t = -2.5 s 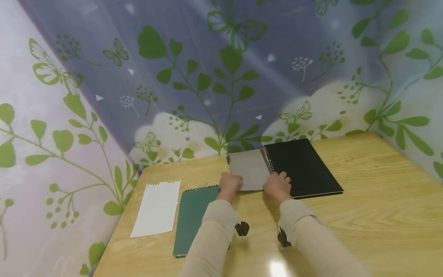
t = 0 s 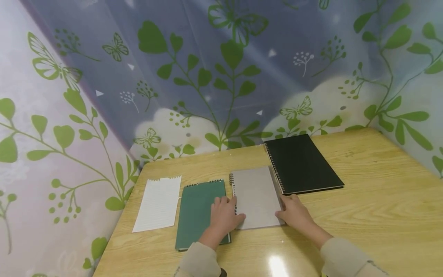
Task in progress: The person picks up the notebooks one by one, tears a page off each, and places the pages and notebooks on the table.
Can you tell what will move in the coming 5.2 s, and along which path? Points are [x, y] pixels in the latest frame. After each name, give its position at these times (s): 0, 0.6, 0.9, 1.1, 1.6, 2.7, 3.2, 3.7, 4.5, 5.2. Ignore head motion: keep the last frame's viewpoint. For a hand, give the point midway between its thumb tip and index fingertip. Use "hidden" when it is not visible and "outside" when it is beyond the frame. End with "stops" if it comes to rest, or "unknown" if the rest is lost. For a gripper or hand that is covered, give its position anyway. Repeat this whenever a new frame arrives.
gray spiral notebook: [256, 197] [256, 198] [256, 198] [254, 197] [250, 198] [242, 198] [237, 199] [235, 200] stops
left hand: [239, 202] [240, 203] [239, 200] [240, 191] [235, 174] [218, 179] [209, 184] [197, 198] [193, 204] [192, 204]
right hand: [276, 201] [276, 200] [273, 194] [264, 188] [238, 192] [263, 188] [268, 188] [266, 190] [264, 189] [263, 184]

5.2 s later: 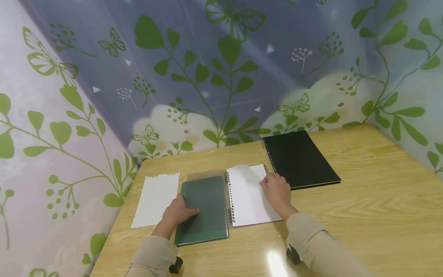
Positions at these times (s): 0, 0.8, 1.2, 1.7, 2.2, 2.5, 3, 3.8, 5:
left hand: [191, 201] [191, 200] [203, 192] [224, 182] stops

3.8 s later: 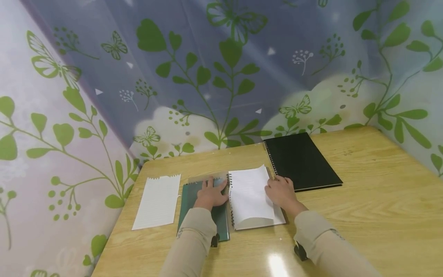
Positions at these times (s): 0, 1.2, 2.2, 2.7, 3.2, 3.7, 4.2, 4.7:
right hand: [265, 182] [264, 184] [265, 189] [263, 187] [265, 185] [264, 185] [266, 192] [272, 205]

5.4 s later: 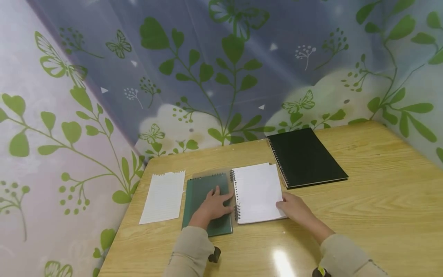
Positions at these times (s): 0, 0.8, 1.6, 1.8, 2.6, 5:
right hand: [277, 201] [277, 203] [278, 203] [277, 198] [283, 189] unknown

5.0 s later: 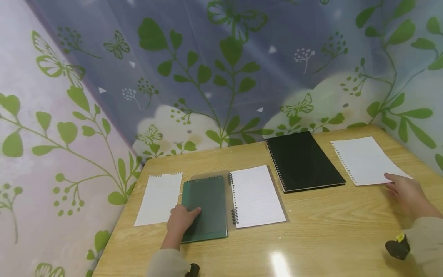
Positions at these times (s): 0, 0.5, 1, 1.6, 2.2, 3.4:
gray spiral notebook: [235, 199] [235, 198] [235, 199] [242, 196] [250, 196] [252, 192]
left hand: [194, 207] [193, 206] [191, 198] [200, 183] [229, 188] [248, 201]

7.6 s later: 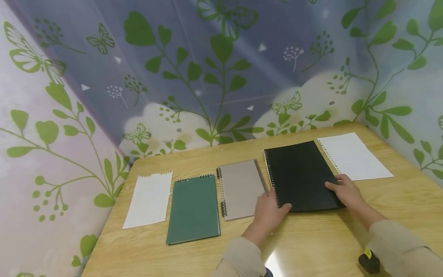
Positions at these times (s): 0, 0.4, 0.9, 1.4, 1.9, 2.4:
black spiral notebook: [302, 176] [299, 176] [297, 175] [298, 172] [290, 174] [289, 177]
left hand: [278, 192] [280, 197] [277, 197] [274, 188] [260, 152] [260, 144]
right hand: [323, 177] [321, 177] [319, 177] [317, 160] [288, 165] [270, 185]

